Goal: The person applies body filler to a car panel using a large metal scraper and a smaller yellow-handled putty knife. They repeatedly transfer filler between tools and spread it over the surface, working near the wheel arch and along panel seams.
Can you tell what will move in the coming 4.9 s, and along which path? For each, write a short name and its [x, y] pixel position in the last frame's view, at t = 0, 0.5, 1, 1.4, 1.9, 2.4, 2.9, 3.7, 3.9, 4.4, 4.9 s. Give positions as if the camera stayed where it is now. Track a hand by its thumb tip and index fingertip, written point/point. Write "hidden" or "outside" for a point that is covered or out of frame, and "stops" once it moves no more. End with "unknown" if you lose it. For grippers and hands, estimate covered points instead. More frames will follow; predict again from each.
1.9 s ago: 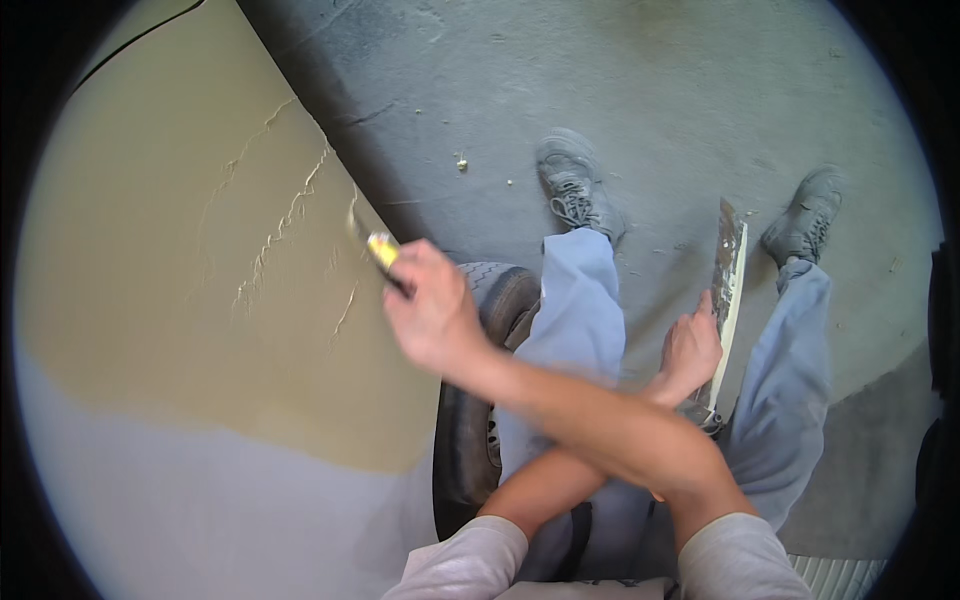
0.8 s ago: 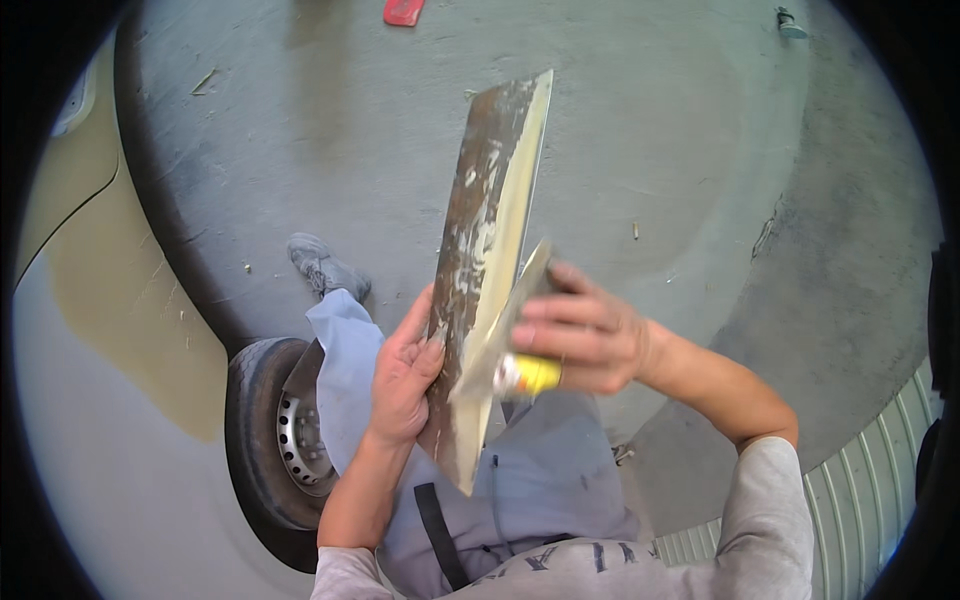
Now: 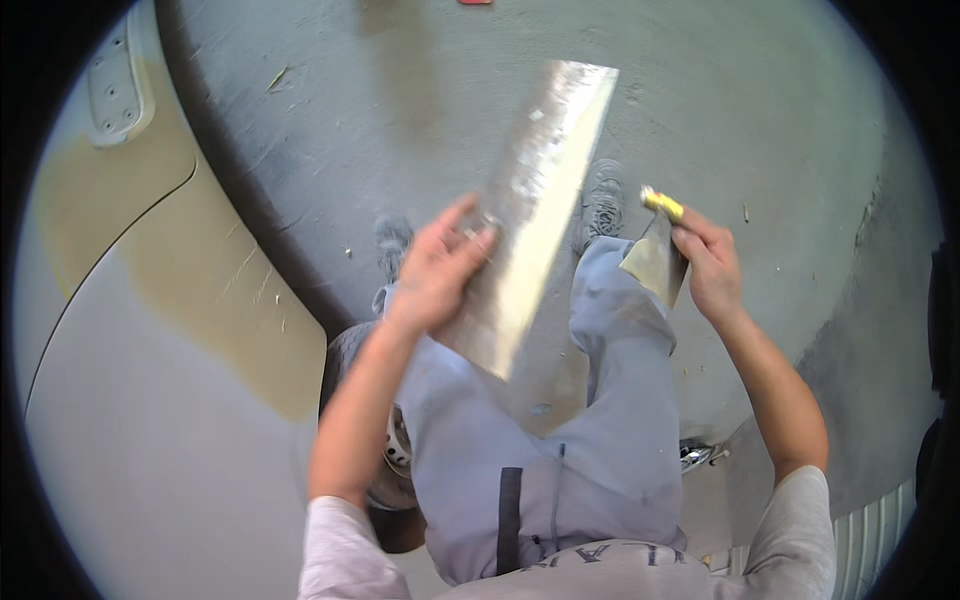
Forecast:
long wide metal scraper blade: [531, 217] [336, 219] [277, 246] [271, 249] [265, 259] [233, 311] [278, 267] [267, 269] [258, 298] [230, 354] [271, 271]
small metal putty knife: [657, 259] [395, 274] [326, 306] [318, 307] [316, 322] [300, 398] [330, 339] [314, 335] [306, 377] [302, 431] [315, 347]
left hand: [490, 236]/[478, 204] [305, 195]/[314, 188] [239, 203]/[244, 203] [231, 207]/[238, 209] [224, 212]/[233, 217] [183, 268]/[194, 274] [242, 220]/[250, 228] [231, 229]/[240, 236] [217, 255]/[230, 261] [176, 316]/[186, 317] [240, 231]/[250, 236]
right hand: [666, 234]/[652, 217] [379, 245]/[379, 239] [318, 283]/[306, 273] [306, 286]/[298, 280] [306, 298]/[295, 290] [291, 359]/[280, 349] [323, 303]/[311, 293] [309, 309]/[295, 300] [301, 343]/[292, 334] [290, 393]/[278, 381] [311, 314]/[300, 305]

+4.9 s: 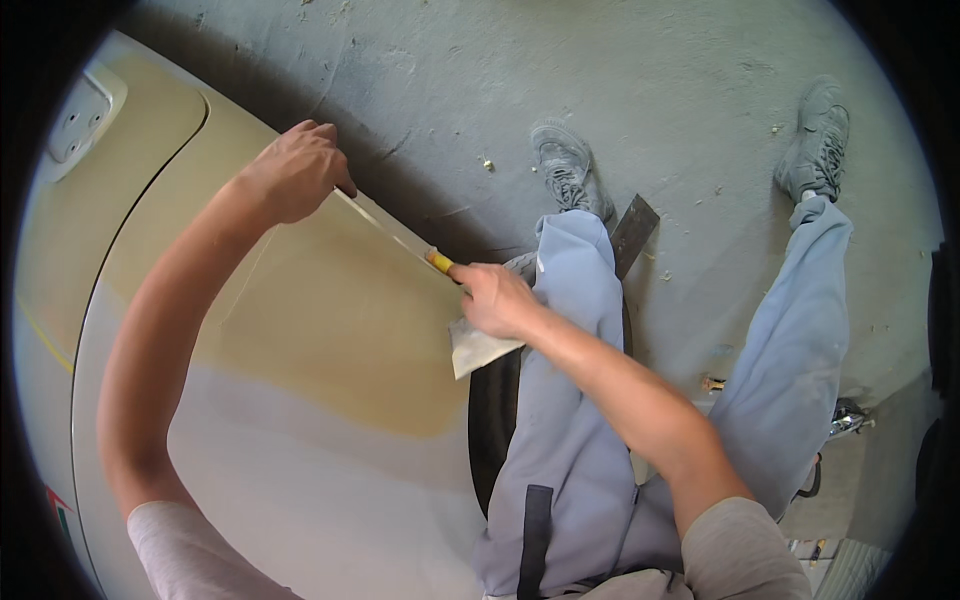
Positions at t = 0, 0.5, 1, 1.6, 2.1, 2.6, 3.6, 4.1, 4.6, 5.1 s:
long wide metal scraper blade: [396, 234] [371, 379] [388, 256] [375, 379] [357, 315] [387, 198] [383, 201] [362, 235] [295, 386] [390, 186]
small metal putty knife: [480, 343] [474, 460] [473, 358] [475, 465] [474, 430] [469, 271] [468, 279] [464, 347] [423, 502] [487, 275]
left hand: [327, 182]/[349, 186] [289, 364]/[300, 355] [317, 214]/[322, 221] [282, 374]/[296, 349] [255, 281]/[265, 278] [313, 147]/[331, 151] [305, 149]/[322, 154] [273, 176]/[298, 184] [177, 335]/[216, 329] [301, 125]/[313, 132]
right hand: [471, 293]/[453, 277] [470, 415]/[443, 386] [471, 311]/[449, 290] [468, 424]/[446, 395] [469, 375]/[445, 350] [456, 239]/[434, 228] [450, 249]/[435, 239] [452, 300]/[433, 279] [410, 448]/[392, 424] [474, 237]/[451, 223]

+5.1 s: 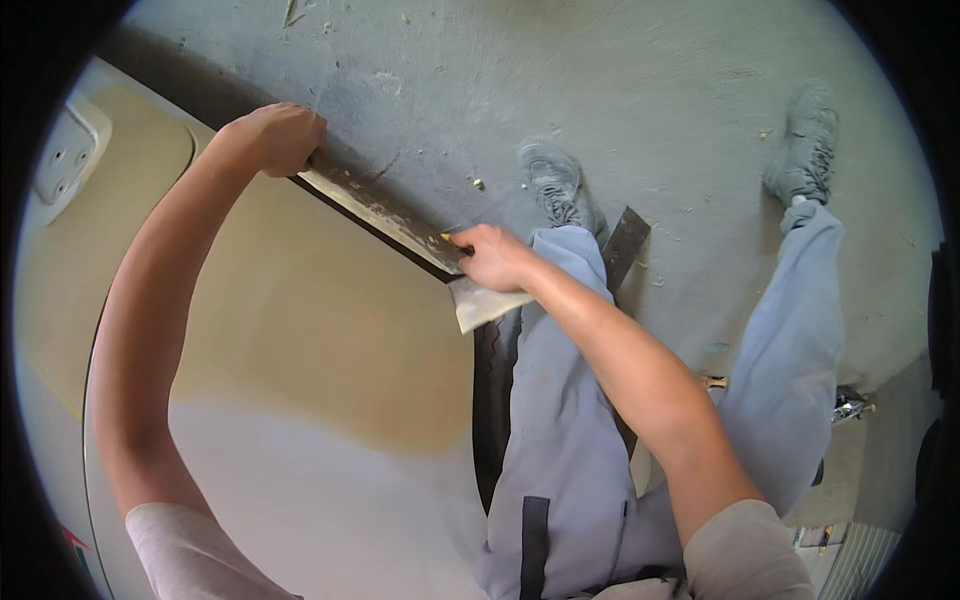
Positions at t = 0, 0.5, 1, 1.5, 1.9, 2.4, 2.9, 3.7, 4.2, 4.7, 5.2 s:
long wide metal scraper blade: [382, 214] [377, 222] [375, 229] [358, 298] [315, 401] [312, 431] [381, 215] [365, 226] [340, 275] [286, 409] [273, 404]
small metal putty knife: [483, 298] [464, 284] [463, 300] [464, 405] [447, 503] [457, 522] [467, 290] [455, 293] [451, 377] [421, 511] [455, 505]
left hand: [290, 156]/[302, 162] [294, 175]/[314, 173] [290, 171]/[312, 176] [247, 239]/[280, 245] [200, 368]/[237, 357] [184, 393]/[222, 382] [297, 164]/[313, 166] [287, 168]/[306, 173] [234, 220]/[270, 227] [167, 367]/[207, 364] [150, 371]/[178, 364]
right hand: [469, 261]/[445, 248] [447, 258]/[423, 248] [445, 271]/[429, 260] [447, 356]/[437, 329] [429, 453]/[416, 426] [437, 464]/[415, 444] [464, 256]/[435, 241] [439, 266]/[418, 253] [434, 329]/[413, 307] [405, 461]/[386, 431] [423, 450]/[395, 403]

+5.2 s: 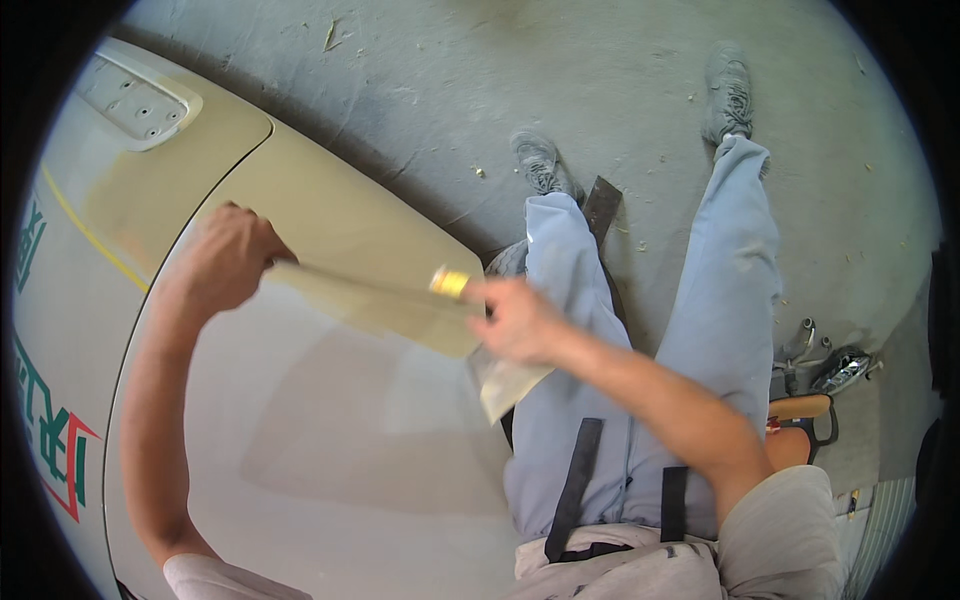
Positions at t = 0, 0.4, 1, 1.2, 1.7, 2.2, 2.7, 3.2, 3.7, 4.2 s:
long wide metal scraper blade: [367, 283] [465, 70] [622, 138] [640, 201] [633, 195] [620, 160] [638, 36] [742, 35] [332, 67] [371, 38]
small metal putty knife: [504, 378] [694, 199] [551, 159] [462, 252] [450, 301] [537, 210] [735, 16] hidden [577, 31] hidden
left hand: [264, 255]/[288, 255] [446, 123]/[410, 65] [638, 229]/[628, 206] [645, 246]/[639, 218] [639, 239]/[632, 214] [617, 234]/[616, 205] [653, 156]/[623, 97] [726, 264]/[703, 130] [401, 235]/[397, 134] [413, 149]/[407, 123]
right hand: [478, 324]/[455, 295] [703, 151]/[695, 169] [567, 166]/[552, 135] [476, 256]/[470, 253] [473, 310]/[451, 294] [564, 236]/[546, 220] [787, 65]/[757, 18] unknown

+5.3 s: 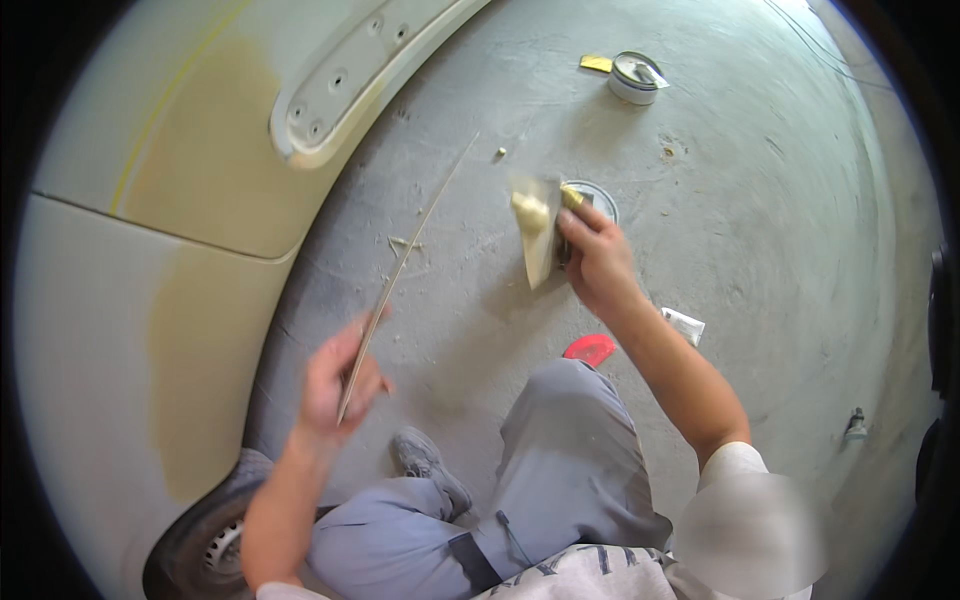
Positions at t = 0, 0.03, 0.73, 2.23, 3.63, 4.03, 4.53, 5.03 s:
long wide metal scraper blade: [402, 270] [401, 279] [425, 334] [324, 416] [258, 378] [285, 399] [308, 438] [320, 448]
small metal putty knife: [537, 229] [547, 199] [521, 274] [364, 343] [271, 400] [344, 343] [279, 338] [283, 406]
left hand: [354, 327]/[390, 300] [354, 345]/[397, 320] [407, 356]/[428, 357] [326, 457]/[329, 440] [272, 434]/[276, 421] [297, 442]/[297, 421] [313, 468]/[316, 450] [330, 480]/[333, 460]
right hand: [552, 222]/[536, 205] [565, 197]/[550, 179] [533, 260]/[523, 245] [377, 342]/[369, 338] [275, 388]/[280, 393] [341, 333]/[344, 335] [284, 331]/[284, 336] [289, 398]/[293, 399]

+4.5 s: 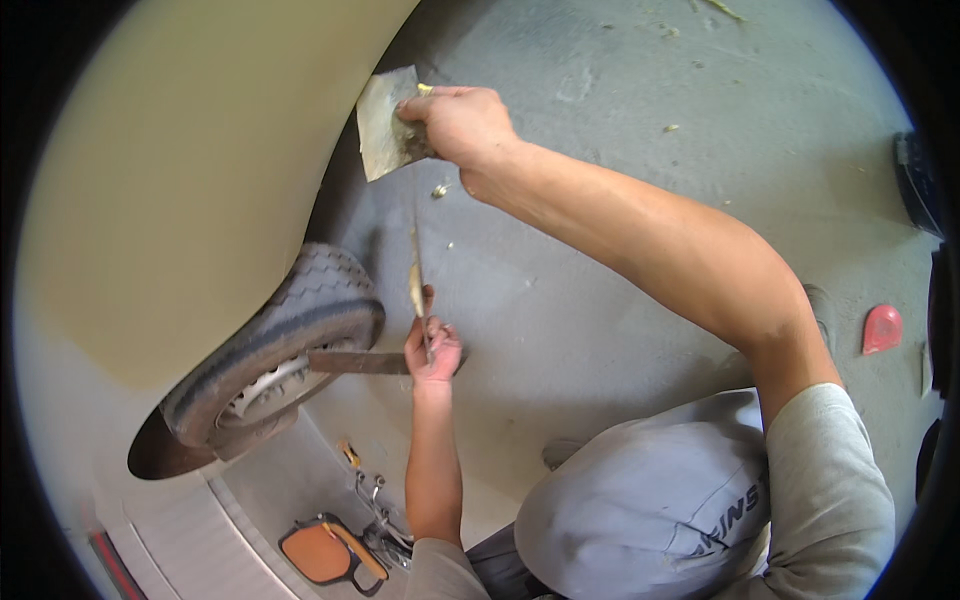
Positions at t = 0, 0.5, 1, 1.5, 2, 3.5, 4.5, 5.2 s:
long wide metal scraper blade: [418, 270] [434, 289] [520, 198] [632, 135] [613, 91] [278, 404] stops
small metal putty knife: [391, 123] [383, 234] [584, 114] [686, 71] [722, 91] [375, 269] [306, 248] [300, 231]
left hand: [414, 318]/[426, 287] [434, 342]/[447, 308] [502, 276]/[523, 238] [594, 219]/[612, 185] [602, 156]/[621, 136] [235, 406]/[227, 401] [229, 414]/[217, 412] [224, 417]/[214, 414]
right hand: [403, 111]/[402, 118] [396, 224]/[405, 221] [605, 116]/[586, 116] [707, 81]/[680, 62] [760, 128]/[737, 88] [395, 285]/[380, 258] [311, 276]/[290, 264] [309, 262]/[285, 255]

